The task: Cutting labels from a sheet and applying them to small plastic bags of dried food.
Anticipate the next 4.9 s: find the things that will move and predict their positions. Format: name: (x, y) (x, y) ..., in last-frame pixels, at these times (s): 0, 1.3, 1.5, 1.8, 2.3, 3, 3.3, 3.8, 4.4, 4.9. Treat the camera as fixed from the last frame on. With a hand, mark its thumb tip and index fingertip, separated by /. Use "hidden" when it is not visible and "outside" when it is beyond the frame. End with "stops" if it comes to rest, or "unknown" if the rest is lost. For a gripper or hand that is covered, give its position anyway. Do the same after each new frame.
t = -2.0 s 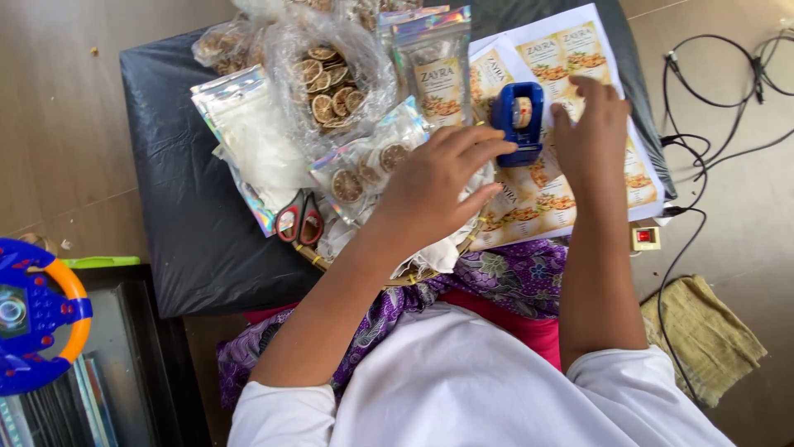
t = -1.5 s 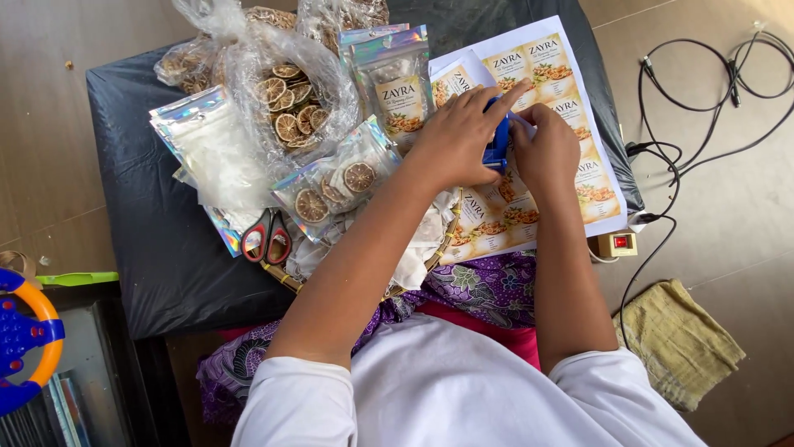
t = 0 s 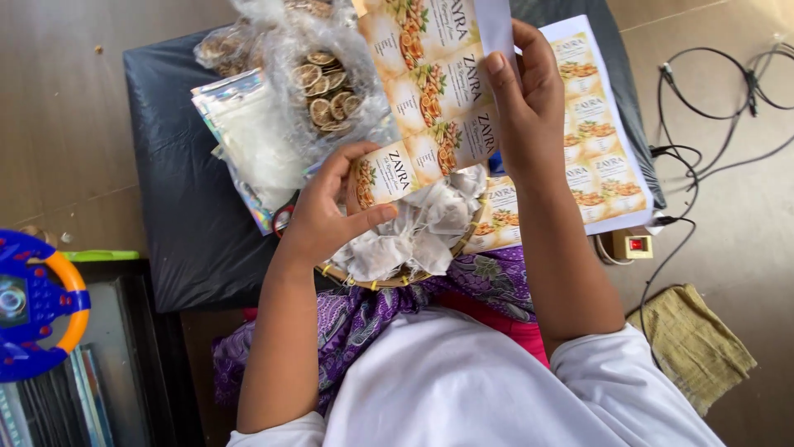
partly cut ZAYRA label sheet: (434, 93) (288, 129) (290, 130) (280, 134) (311, 145) (323, 155) (324, 159) (320, 152) (323, 157) (309, 153)
red and black scissors: (284, 219) (287, 225) (288, 226) (309, 242) (411, 228) (420, 242) (411, 252) (436, 251) (428, 251) (402, 227)
left hand: (393, 207)/(378, 152) (239, 171)/(250, 143) (240, 171)/(248, 139) (236, 167)/(246, 133) (265, 165)/(296, 140) (262, 187)/(304, 157) (270, 191)/(306, 156) (289, 196)/(306, 149) (295, 225)/(298, 178) (286, 236)/(270, 191)
right hand: (492, 58)/(491, 28) (282, 251)/(283, 238) (283, 255)/(286, 246) (297, 251)/(310, 266) (427, 253)/(429, 250) (425, 237)/(405, 215) (419, 281)/(402, 228) (444, 299)/(429, 245) (417, 290)/(398, 258) (375, 274)/(372, 241)

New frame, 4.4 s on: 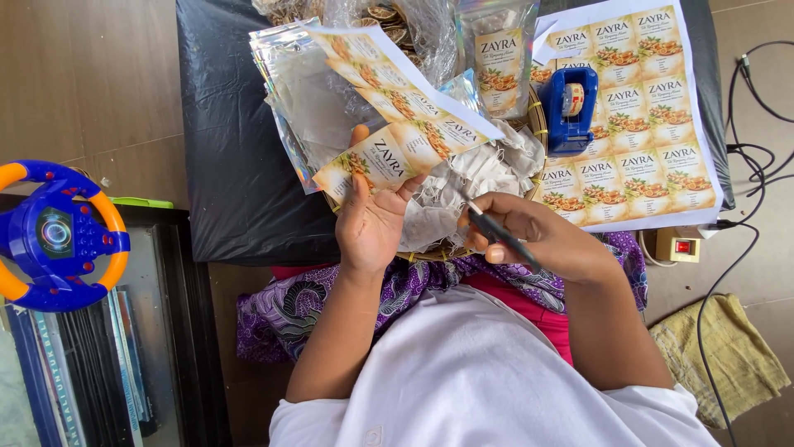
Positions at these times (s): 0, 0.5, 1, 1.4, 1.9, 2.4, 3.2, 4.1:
partly cut ZAYRA label sheet: (395, 106) (381, 100) (369, 94) (392, 121) (384, 94) (415, 86) (475, 99) (414, 188)
red and black scissors: (484, 221) (460, 193) (496, 146) (508, 149) (505, 142) (445, 229) (452, 218) hidden
left hand: (356, 177)/(363, 127) (347, 186)/(332, 139) (390, 214)/(390, 148) (305, 160)/(315, 134) (322, 154)/(319, 136) (349, 158)/(342, 138) (391, 180)/(384, 158) (376, 170)/(381, 151)
right hand: (481, 256)/(457, 223) (442, 233)/(433, 202) (453, 186)/(479, 178) (475, 187)/(486, 153) (474, 180)/(524, 120) (437, 262)/(433, 239) (448, 257)/(428, 225) (444, 245)/(432, 211)

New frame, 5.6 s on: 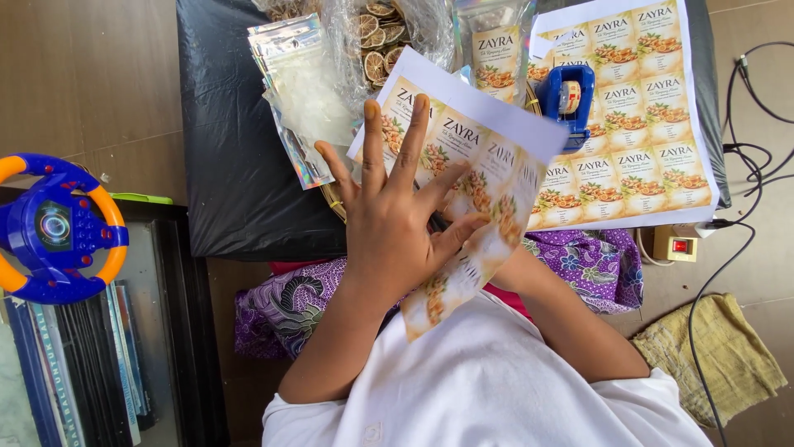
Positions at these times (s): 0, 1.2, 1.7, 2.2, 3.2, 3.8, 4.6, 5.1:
partly cut ZAYRA label sheet: (465, 174) (463, 174) (451, 149) (436, 152) (432, 122) (435, 115) (434, 30) (435, 32)
red and black scissors: hidden (453, 218) (455, 207) (456, 211) (451, 206) (450, 201) (443, 106) (450, 116)
left hand: (490, 217)/(477, 162) (393, 159)/(377, 113) (403, 185)/(353, 143) (408, 201)/(362, 151) (398, 187)/(334, 118) (399, 181)/(343, 113) (389, 80)/(354, 13) (396, 90)/(359, 30)
right hand: (454, 253)/(458, 245) (439, 234)/(431, 226) (449, 236)/(426, 210) (449, 242)/(430, 220) (445, 239)/(431, 223) (446, 233)/(433, 219) (428, 144)/(429, 110) (439, 145)/(443, 139)

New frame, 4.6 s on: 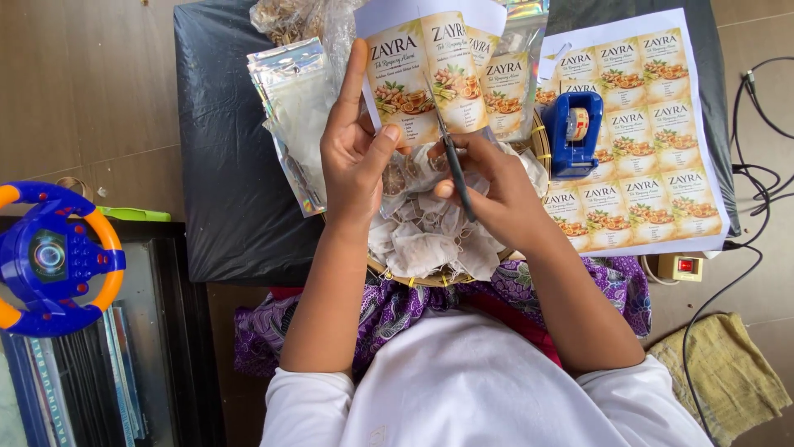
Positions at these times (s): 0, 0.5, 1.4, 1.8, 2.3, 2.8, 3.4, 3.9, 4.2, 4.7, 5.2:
partly cut ZAYRA label sheet: (440, 72) (441, 70) (442, 84) (443, 83) (445, 83) (459, 89) (461, 93) (459, 102) stops
red and black scissors: (449, 147) (456, 152) (458, 159) (457, 162) (460, 160) (468, 161) (469, 161) (457, 166) stops
left hand: (394, 123)/(357, 53) (400, 129)/(362, 67) (403, 147)/(358, 82) (401, 149)/(359, 84) (405, 150)/(363, 85) (417, 160)/(378, 90) (420, 164)/(384, 95) (399, 150)/(376, 106) (406, 149)/(383, 104) stops
right hand: (434, 187)/(434, 148) (444, 185)/(448, 173) (445, 192)/(436, 169) (446, 193)/(437, 167) (445, 194)/(440, 176) (453, 197)/(457, 191) (450, 195)/(462, 198) (442, 197)/(457, 197) (443, 194)/(457, 193) stops

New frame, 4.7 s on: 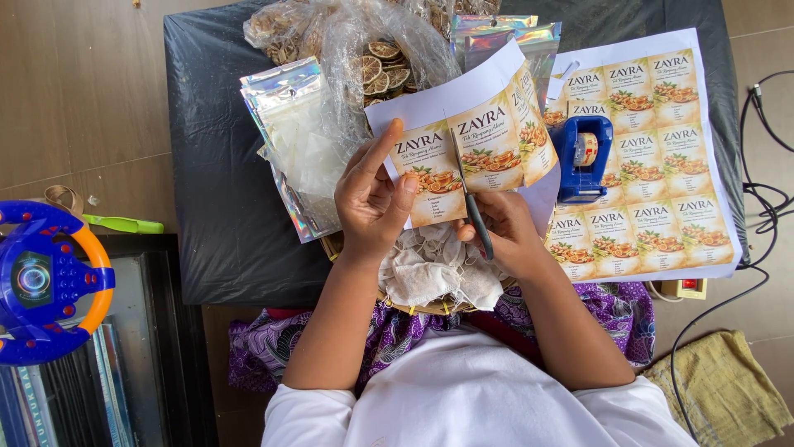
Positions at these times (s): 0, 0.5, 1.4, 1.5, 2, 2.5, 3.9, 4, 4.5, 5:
right hand: (449, 226)/(462, 224) (445, 225)/(458, 222) (448, 226)/(454, 216) (449, 226)/(455, 216) (448, 225)/(450, 212) (448, 226)/(446, 210) (445, 229)/(451, 227) stops

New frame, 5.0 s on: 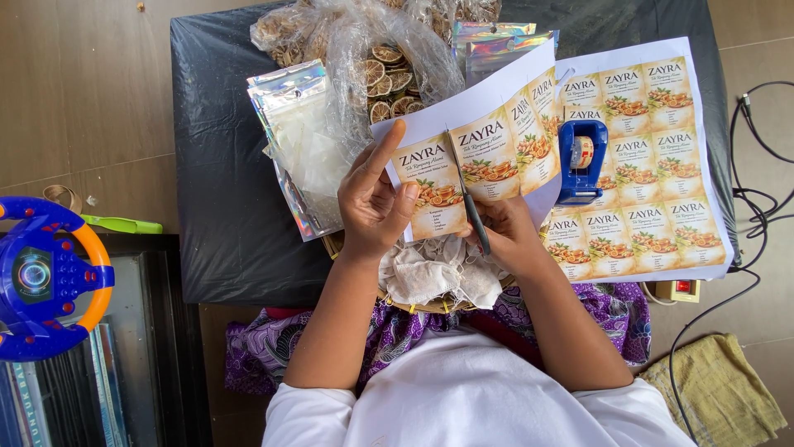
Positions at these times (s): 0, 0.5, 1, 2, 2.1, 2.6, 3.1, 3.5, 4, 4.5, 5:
red and black scissors: (466, 194) (466, 194) (469, 194) (469, 193) (470, 193) (471, 192) (471, 192) (471, 192) (472, 191) (474, 195) (480, 234)
left hand: (412, 184)/(392, 129) (413, 187)/(394, 130) (414, 188)/(395, 130) (415, 186)/(396, 130) (417, 188)/(398, 133) (419, 190)/(403, 136) (419, 190)/(403, 135) (420, 191)/(404, 137) (421, 192)/(405, 135) (415, 185)/(397, 131) (389, 170)/(368, 118)
right hand: (448, 224)/(454, 228) (447, 224)/(454, 229) (447, 224)/(455, 231) (448, 226)/(455, 233) (455, 226)/(461, 231) (453, 222)/(460, 233) (457, 225)/(461, 234) (459, 221)/(462, 234) (460, 222)/(461, 235) (463, 233)/(464, 236) (462, 272)/(468, 233)

